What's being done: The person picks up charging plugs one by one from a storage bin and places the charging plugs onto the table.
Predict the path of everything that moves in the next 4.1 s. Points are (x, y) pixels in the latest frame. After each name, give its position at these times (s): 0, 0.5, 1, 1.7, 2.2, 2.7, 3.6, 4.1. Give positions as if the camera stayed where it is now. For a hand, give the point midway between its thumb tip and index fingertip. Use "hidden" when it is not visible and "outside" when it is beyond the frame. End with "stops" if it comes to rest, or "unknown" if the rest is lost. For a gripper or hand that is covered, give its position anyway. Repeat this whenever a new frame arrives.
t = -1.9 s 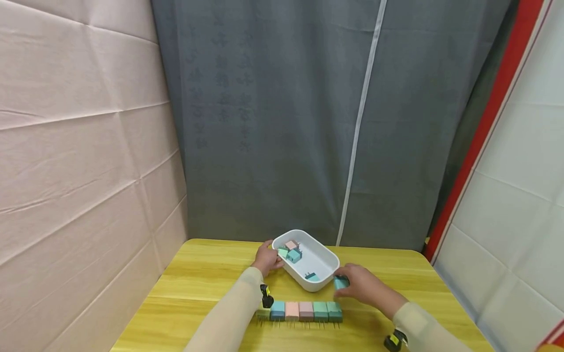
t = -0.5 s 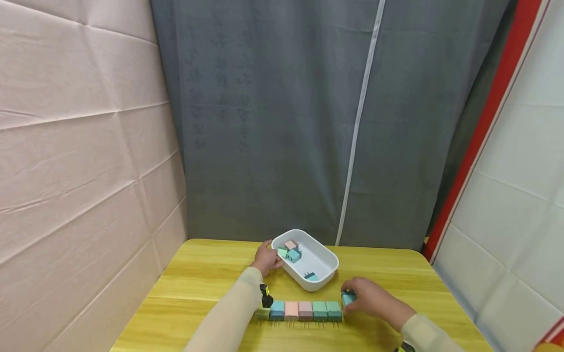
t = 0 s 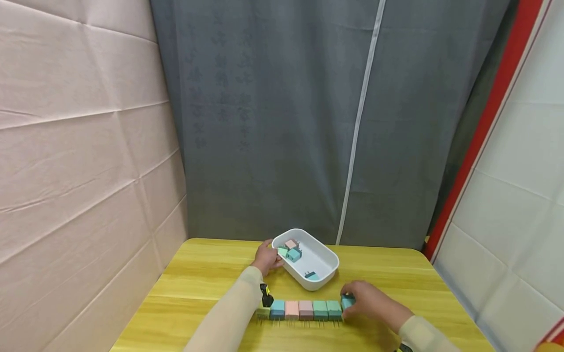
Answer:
right hand: (343, 310) (341, 315) (340, 316) (339, 316) (335, 289) (312, 273) (306, 280) (305, 278)

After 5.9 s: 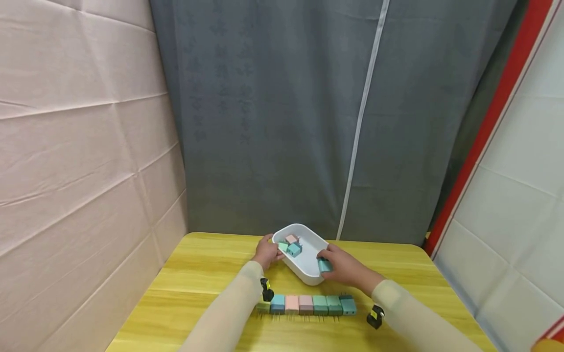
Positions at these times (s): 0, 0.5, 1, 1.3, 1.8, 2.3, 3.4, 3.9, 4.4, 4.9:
blue charging plug: (324, 265) (341, 276) (356, 286) (361, 289) (364, 292) (365, 295) (361, 302) stops
right hand: (319, 271) (336, 281) (350, 292) (355, 296) (358, 298) (359, 301) (355, 309) (354, 310) (353, 306) (336, 268)

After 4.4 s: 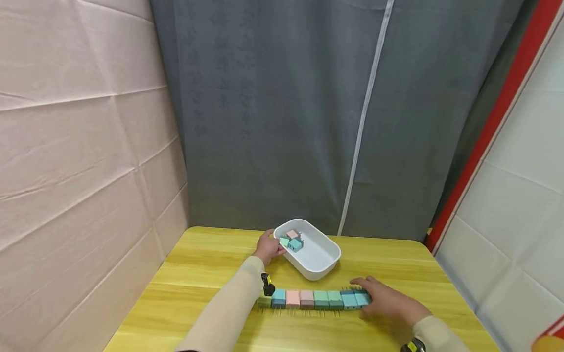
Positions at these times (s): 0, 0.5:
right hand: (355, 302) (338, 264)

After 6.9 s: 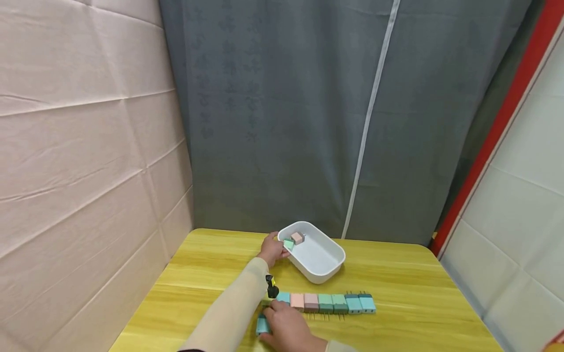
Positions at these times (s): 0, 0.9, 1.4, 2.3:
right hand: (259, 331) (261, 331) (287, 297) (293, 249)

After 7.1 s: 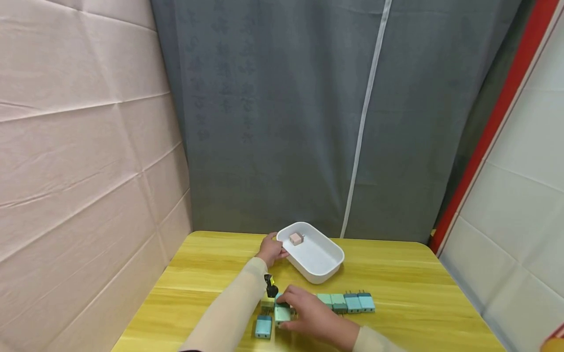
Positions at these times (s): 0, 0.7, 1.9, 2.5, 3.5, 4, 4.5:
green charging plug: (282, 314) (279, 322) (278, 327) stops
right hand: (277, 319) (273, 327) (272, 333) (274, 328) (298, 245) (292, 244) (291, 245)

